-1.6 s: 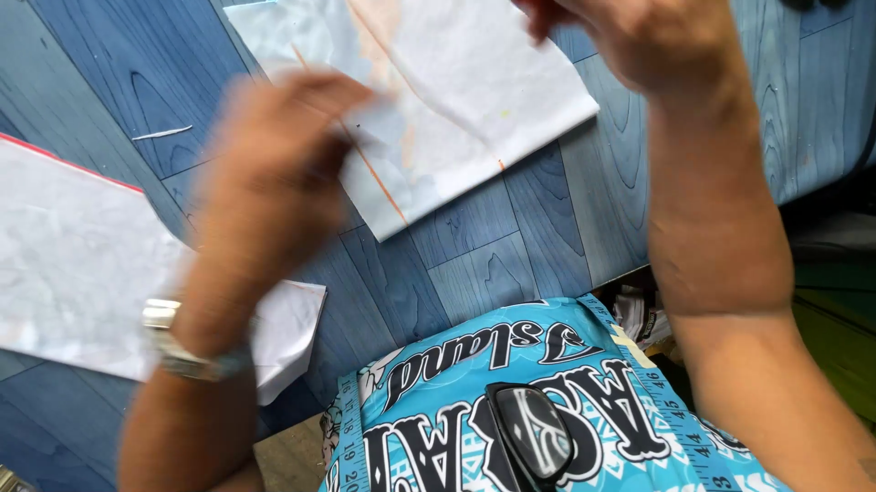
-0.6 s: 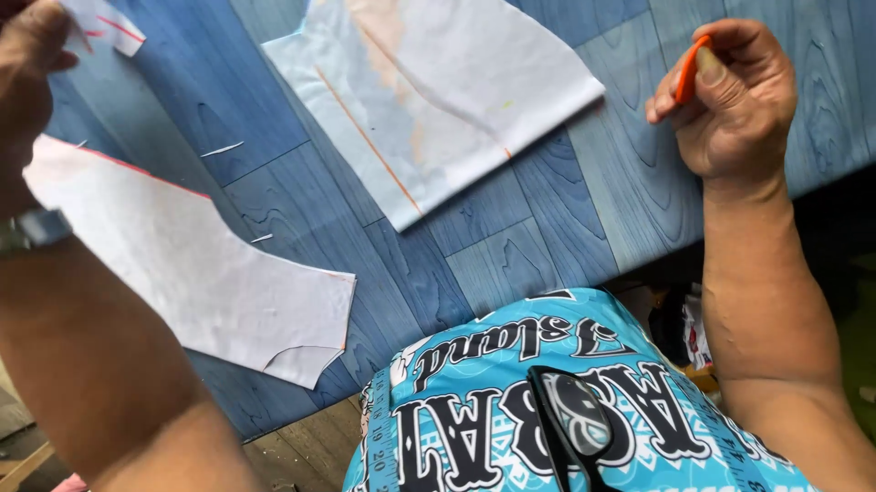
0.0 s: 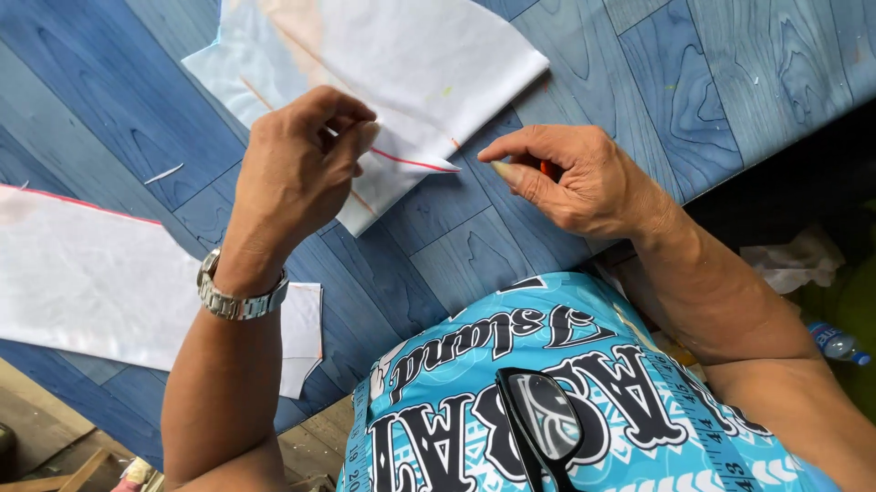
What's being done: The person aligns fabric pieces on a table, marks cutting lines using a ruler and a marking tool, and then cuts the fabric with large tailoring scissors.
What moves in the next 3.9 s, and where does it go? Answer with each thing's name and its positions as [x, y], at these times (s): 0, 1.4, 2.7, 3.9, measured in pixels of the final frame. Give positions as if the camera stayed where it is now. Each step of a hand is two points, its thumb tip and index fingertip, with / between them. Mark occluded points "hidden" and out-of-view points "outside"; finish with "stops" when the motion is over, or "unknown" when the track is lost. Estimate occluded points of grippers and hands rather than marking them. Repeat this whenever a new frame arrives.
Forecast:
small white fabric strip with red line: [390, 150] [365, 127] [365, 121] [406, 127]
orange tailor's chalk: [546, 168] [507, 180] hidden hidden
left hand: [375, 135]/[374, 133] [281, 101]/[274, 84] [425, 157]/[432, 160] [390, 102]/[375, 117]
right hand: [503, 172]/[481, 161] [471, 178]/[455, 158] [479, 158]/[473, 150] [467, 161]/[454, 148]

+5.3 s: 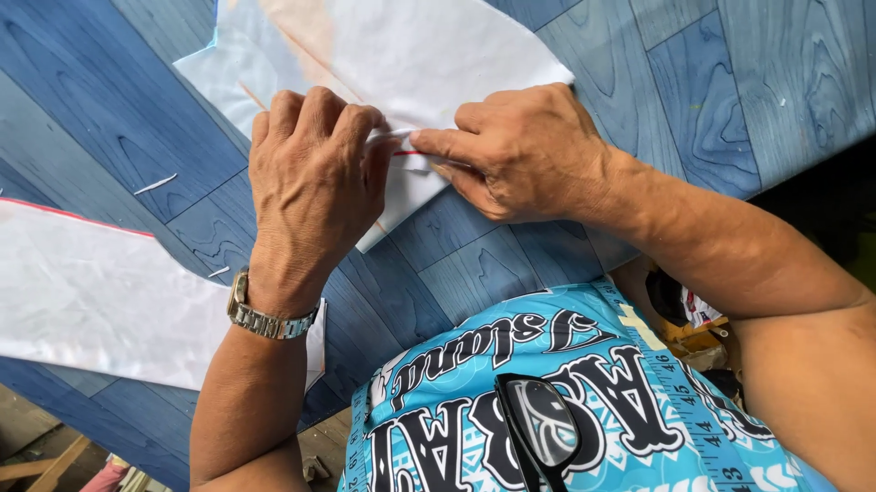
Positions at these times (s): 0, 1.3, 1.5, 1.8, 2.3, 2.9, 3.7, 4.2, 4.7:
small white fabric strip with red line: [393, 148] [372, 133] [364, 128] [361, 125] [357, 125] [349, 114] [369, 126] [375, 122] [403, 133]
orange tailor's chalk: hidden hidden hidden hidden hidden hidden [295, 30] outside outside
left hand: [383, 131]/[365, 137] [349, 111]/[334, 98] [331, 109]/[318, 95] [324, 101]/[307, 66] [330, 101]/[296, 49] [346, 76]/[307, 75] [324, 81]/[295, 72] [300, 79]/[296, 78] [341, 104]/[336, 129]
right hand: [429, 164]/[415, 140] [402, 147]/[386, 120] [403, 147]/[385, 119] [404, 151]/[386, 122] [388, 140]/[360, 105] [385, 141]/[367, 106] [289, 30]/[287, 30] [304, 25]/[308, 40] outside

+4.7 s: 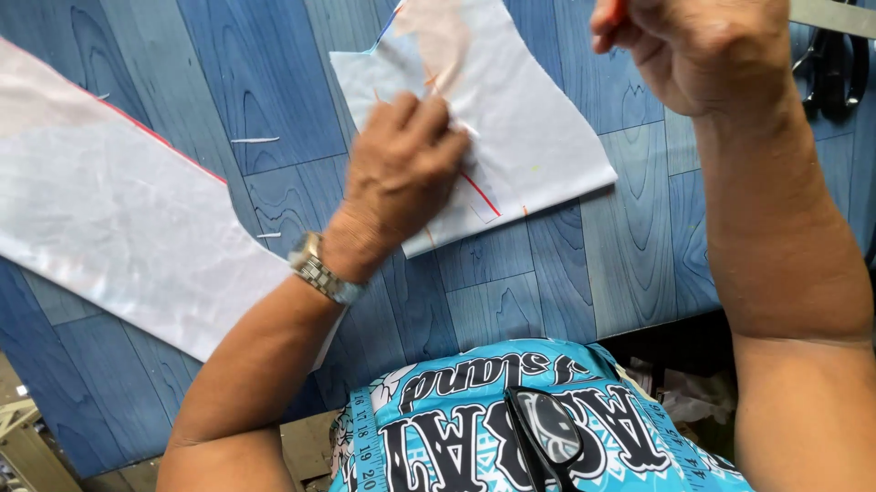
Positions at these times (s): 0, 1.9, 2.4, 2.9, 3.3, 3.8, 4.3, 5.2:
folded white fabric piece with blue and peach print: [472, 116] [482, 113] [540, 126] [540, 126] [540, 126] [540, 126] [546, 136] [553, 146]
small white fabric strip with red line: [468, 178] [541, 252] [541, 252] [541, 252] [587, 247] [668, 269] stops
orange tailor's chalk: [615, 14] hidden hidden hidden hidden [601, 307] hidden hidden
metal L-square ruler: [835, 15] hidden [435, 163] [480, 263] [452, 192] [564, 183] [447, 208] [442, 244]
left hand: [461, 136]/[449, 152] [480, 203]/[524, 136] [296, 391]/[286, 367] [374, 407]/[364, 291] [397, 293]/[393, 241] [505, 282]/[490, 257] [348, 326]/[351, 313] [426, 357]/[419, 349]

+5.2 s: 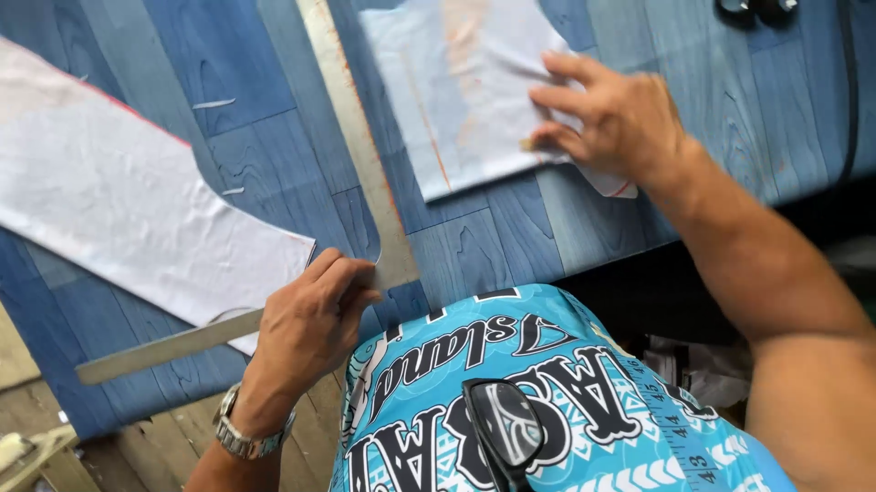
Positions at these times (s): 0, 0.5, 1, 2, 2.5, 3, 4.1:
orange tailor's chalk: hidden [544, 153] [523, 155] [431, 83] [427, 67] [423, 52] hidden
metal L-square ruler: [364, 157] [402, 116] [397, 113] [396, 109] [396, 109] [396, 109] [370, 92]
left hand: [376, 287]/[368, 278] [372, 211]/[376, 206] [373, 203]/[381, 174] [375, 203]/[395, 178] [378, 208]/[410, 156] [375, 208]/[407, 153] [355, 202]/[362, 138]
right hand: [525, 150]/[531, 109] [506, 168]/[511, 146] [531, 159]/[485, 142] [427, 85]/[433, 80] unknown

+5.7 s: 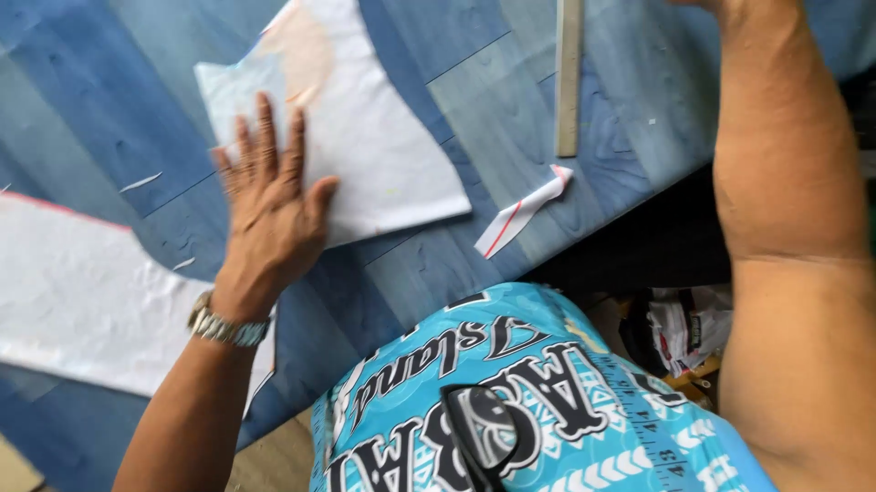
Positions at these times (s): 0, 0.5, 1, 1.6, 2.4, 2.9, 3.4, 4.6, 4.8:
folded white fabric piece with blue and peach print: [335, 130] [321, 140] [321, 140] [333, 136] [337, 148] stops
large black tailoring scissors: hidden hidden [718, 28] [551, 290] [514, 296] [483, 290] [475, 284] [488, 276] [486, 270]
left hand: [337, 188]/[306, 116] [232, 159]/[185, 99] [313, 189]/[273, 123] [374, 210]/[357, 216] [360, 205]/[364, 198] [387, 232]/[358, 170] [374, 226]/[309, 157] stops

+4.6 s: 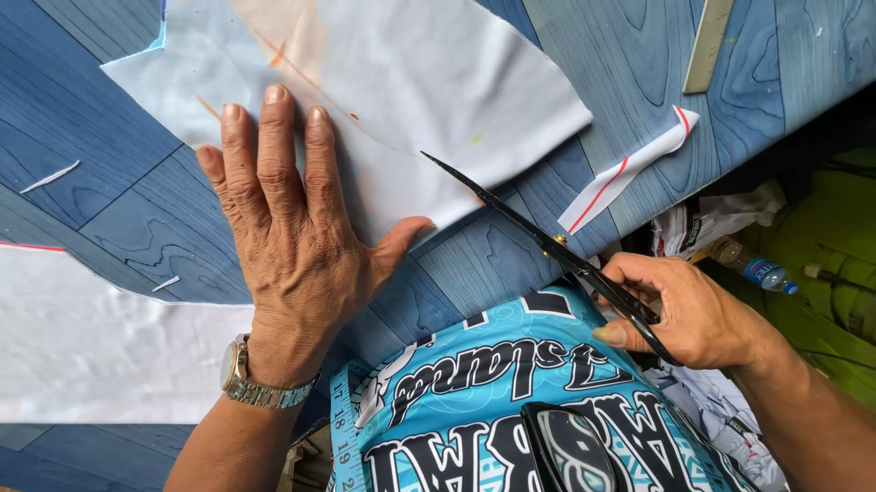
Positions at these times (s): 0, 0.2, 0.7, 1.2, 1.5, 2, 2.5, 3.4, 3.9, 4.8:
large black tailoring scissors: [552, 246] [550, 240] [554, 235] [542, 228] [525, 223] [504, 230] [487, 217] [468, 189] [507, 51] outside
left hand: [429, 222]/[313, 113] [428, 224]/[314, 115] [426, 221]/[320, 113] [425, 219]/[319, 115] [424, 219]/[315, 114] [421, 219]/[314, 119] [411, 220]/[304, 117] [411, 221]/[290, 118] [421, 220]/[308, 135] [435, 188]/[334, 139]
right hand: [598, 335]/[615, 316] [594, 329]/[614, 309] [599, 327]/[637, 300] [581, 308]/[637, 291] [573, 317]/[617, 288] [540, 315]/[579, 303] [511, 306]/[552, 297] [500, 268]/[542, 253] [632, 106]/[662, 84] outside

